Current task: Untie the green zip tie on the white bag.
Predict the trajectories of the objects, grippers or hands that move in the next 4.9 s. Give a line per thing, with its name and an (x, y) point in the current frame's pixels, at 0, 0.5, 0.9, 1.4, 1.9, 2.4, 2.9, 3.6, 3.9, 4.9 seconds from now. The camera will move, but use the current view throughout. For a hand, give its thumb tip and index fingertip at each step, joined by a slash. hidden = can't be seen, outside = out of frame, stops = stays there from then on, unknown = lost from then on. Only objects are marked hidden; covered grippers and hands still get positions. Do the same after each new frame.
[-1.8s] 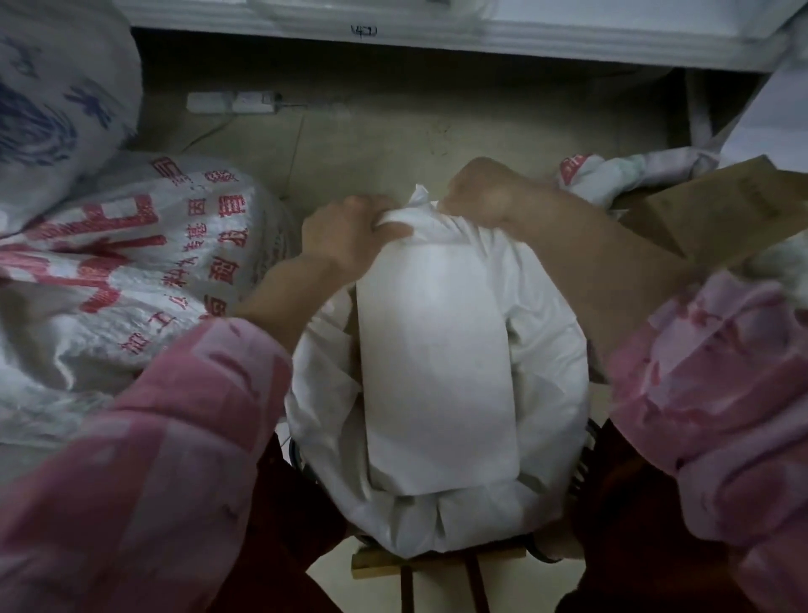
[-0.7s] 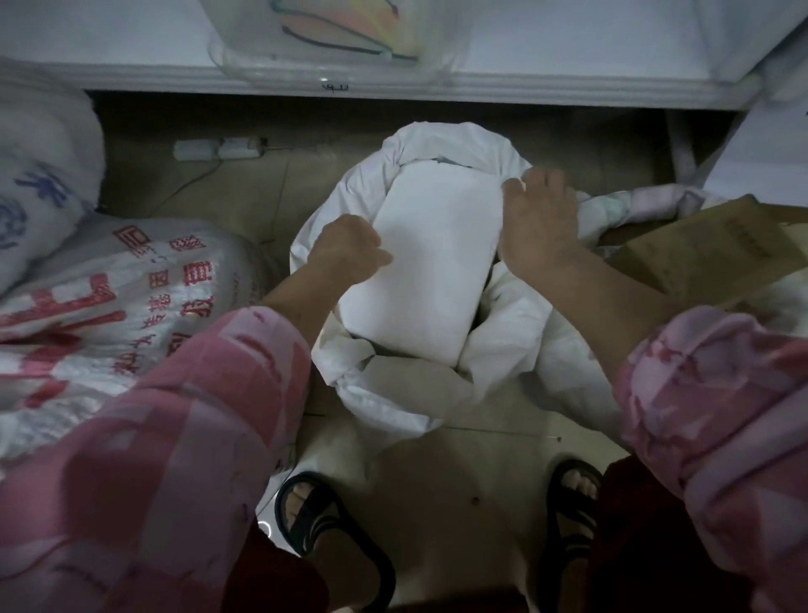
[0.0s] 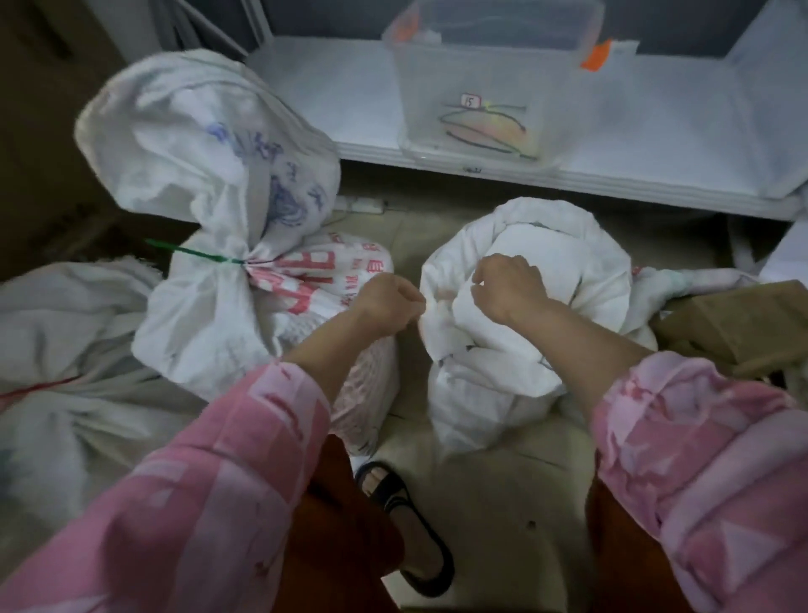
white woven sack with red and blue print: (259, 278) (259, 278) (259, 278) (259, 278) (281, 305) (285, 305) stops
green zip tie: (208, 255) (208, 255) (208, 255) (210, 256) (221, 258) (224, 262) (226, 266) (251, 270) (235, 262) (244, 265)
left hand: (421, 305)/(427, 306) (226, 328)/(248, 307) (181, 337)/(165, 306) (194, 263)/(173, 247) (208, 248)/(206, 252) (191, 253)/(216, 256) (204, 264)/(211, 260) (213, 268)/(220, 252) (188, 262)/(196, 241) (219, 267)/(232, 259)
right hand: (476, 280)/(477, 276) (310, 276)/(300, 278) (271, 271)/(245, 261) (231, 256)/(226, 246) (233, 246)/(226, 239) (237, 258)/(239, 271) (243, 261)/(245, 272) (254, 261)/(252, 269) (244, 257)/(243, 267) (236, 258)/(234, 265)

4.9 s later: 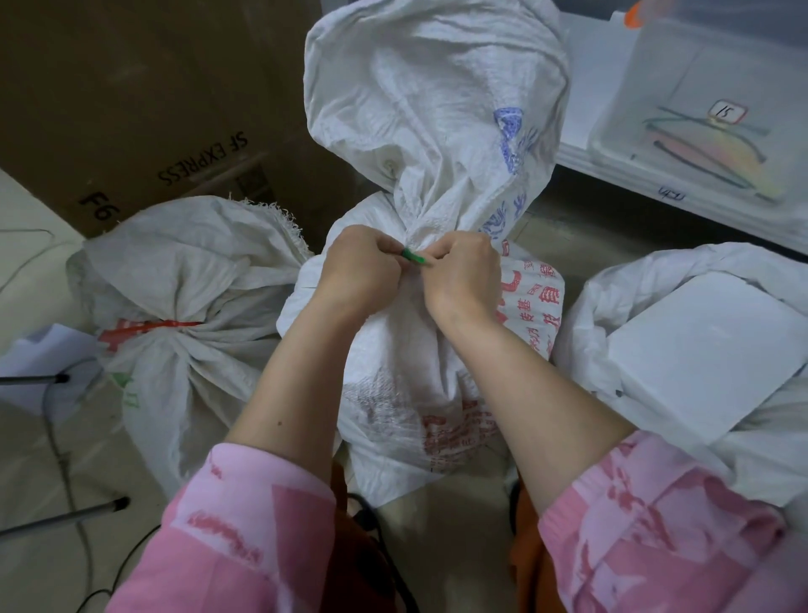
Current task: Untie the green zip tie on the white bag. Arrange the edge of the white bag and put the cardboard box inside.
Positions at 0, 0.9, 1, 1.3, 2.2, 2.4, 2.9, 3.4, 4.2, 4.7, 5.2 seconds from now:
white woven sack with red and blue print: (417, 297) (419, 296) (418, 298) (423, 304) (427, 306) (425, 305) (425, 306) (422, 306) (441, 275) stops
green zip tie: (414, 257) (421, 262) (421, 265) (417, 273) (435, 279) (435, 275) (437, 273) (429, 269) (493, 223) (801, 270) outside
left hand: (396, 257)/(410, 249) (393, 271)/(415, 269) (393, 270)/(416, 270) (396, 257)/(419, 243) (413, 257)/(434, 252) (417, 255)/(431, 246) (419, 254)/(428, 245) (412, 255)/(424, 247) (461, 241)/(438, 184) (652, 294)/(657, 298) outside
right hand: (416, 251)/(414, 259) (445, 256)/(414, 251) (435, 260)/(409, 257) (435, 259)/(406, 261) (440, 268)/(424, 270) (440, 266)/(426, 265) (444, 265)/(433, 264) (433, 266)/(429, 267) (484, 226)/(485, 221) outside outside

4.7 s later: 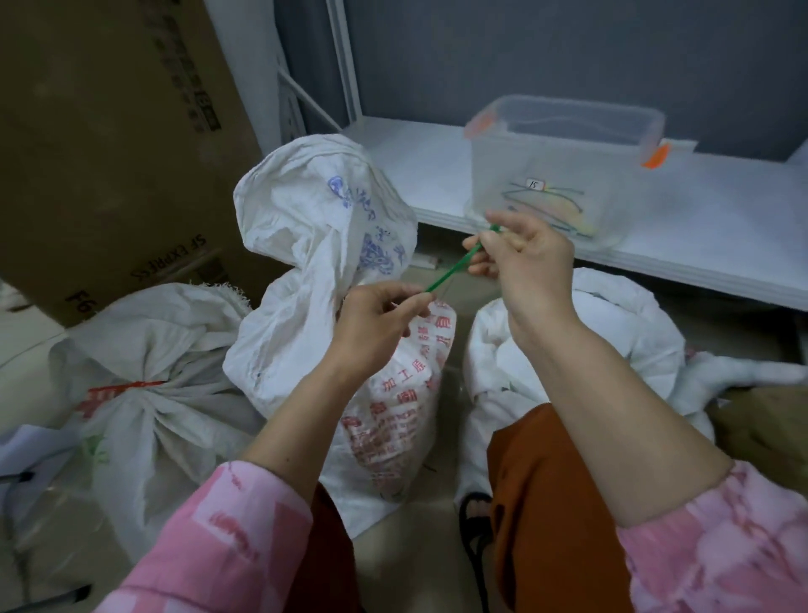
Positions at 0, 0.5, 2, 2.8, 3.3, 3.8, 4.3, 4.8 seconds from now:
white woven sack with red and blue print: (335, 322) (335, 322) (339, 312) (272, 374) (294, 375) (302, 357) (295, 354) (301, 349)
green zip tie: (457, 265) (559, 147) hidden hidden hidden hidden hidden hidden
left hand: (427, 293)/(434, 296) (489, 151)/(473, 111) (274, 126)/(280, 125) (149, 124)/(126, 90) (275, 189)/(264, 148) (214, 150)/(207, 109) (221, 92)/(225, 86) (285, 148)/(256, 82)
right hand: (484, 233)/(486, 213) (613, 157)/(621, 153) (326, 134)/(310, 123) (339, 24)/(288, 36) (396, 73)/(358, 105) (394, 105)/(384, 119) (333, 121)/(353, 130) (357, 105)/(352, 103)

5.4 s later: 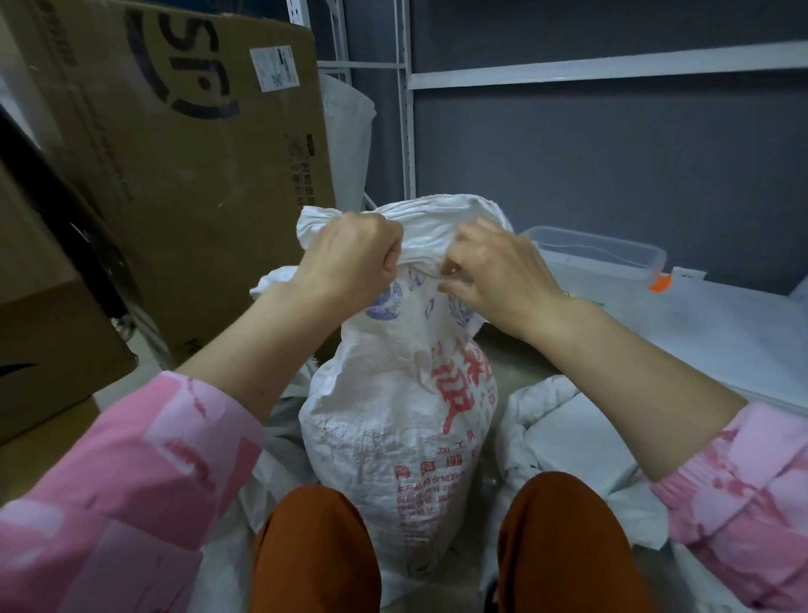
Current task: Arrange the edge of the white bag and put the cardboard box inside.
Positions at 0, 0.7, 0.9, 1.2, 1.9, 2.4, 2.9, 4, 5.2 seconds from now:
white woven sack with red and blue print: (399, 389) (398, 390) (398, 390) (398, 394) (404, 395) (404, 396) (416, 401) (425, 420) (436, 344)
left hand: (372, 259)/(385, 265) (420, 273)/(419, 257) (425, 288)/(422, 282) (388, 271)/(402, 278) (406, 287)/(420, 283) (400, 311)/(401, 280) (438, 302)/(452, 291) (480, 300)/(456, 307) (465, 212)/(440, 218)
right hand: (446, 277)/(454, 272) (461, 265)/(448, 267) (448, 284)/(446, 283) (448, 277)/(449, 271) (486, 261)/(497, 267) (487, 255)/(489, 265) (498, 268)/(497, 254) (502, 308)/(515, 302) (464, 219)/(473, 227)

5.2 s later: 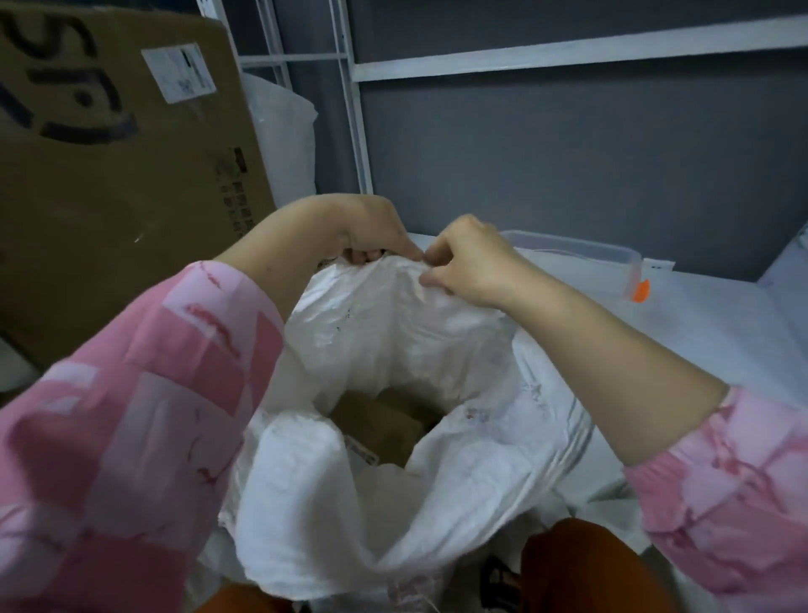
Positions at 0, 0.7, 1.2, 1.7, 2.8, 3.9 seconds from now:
white woven sack with red and blue print: (404, 436) (387, 418) (389, 412) (387, 429) (378, 434) (372, 444)
left hand: (425, 261)/(396, 268) (327, 256)/(341, 266) (316, 258)/(332, 265) (342, 261)/(329, 254) (330, 261)/(315, 279) (308, 311)/(292, 322)
right hand: (424, 273)/(437, 283) (452, 248)/(442, 247) (442, 238)/(430, 247) (387, 258)/(388, 266) (390, 260)/(383, 261) (360, 276)/(349, 282)

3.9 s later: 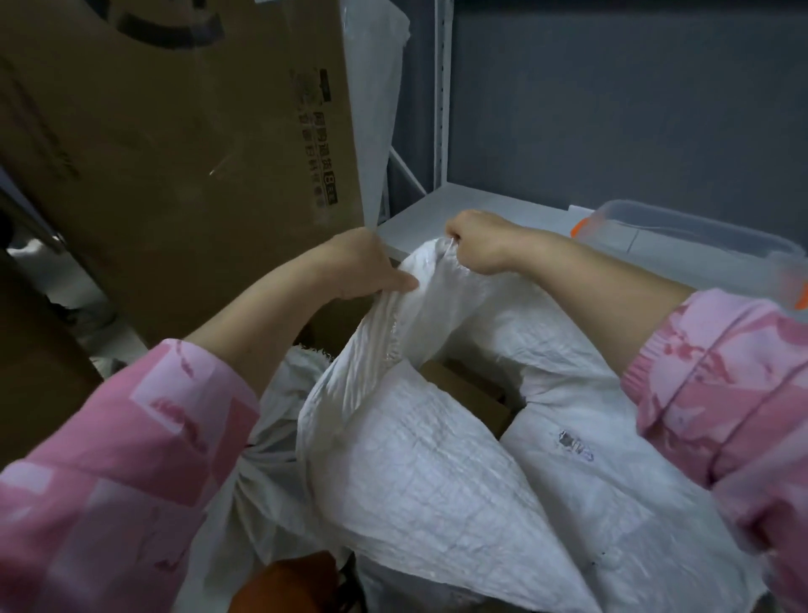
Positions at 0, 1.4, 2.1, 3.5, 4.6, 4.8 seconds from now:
white woven sack with red and blue print: (480, 449) (445, 456) (456, 490) (456, 484) (444, 491) (447, 487)
left hand: (417, 281)/(391, 289) (390, 280)/(376, 296) (324, 289)/(322, 298) (454, 293)/(449, 277) (398, 341)/(399, 331) (398, 342)/(410, 328)
right hand: (477, 243)/(467, 249) (383, 441)/(468, 387) (621, 346)/(581, 333) (497, 312)/(484, 290) (422, 361)/(450, 327) (459, 354)/(462, 336)

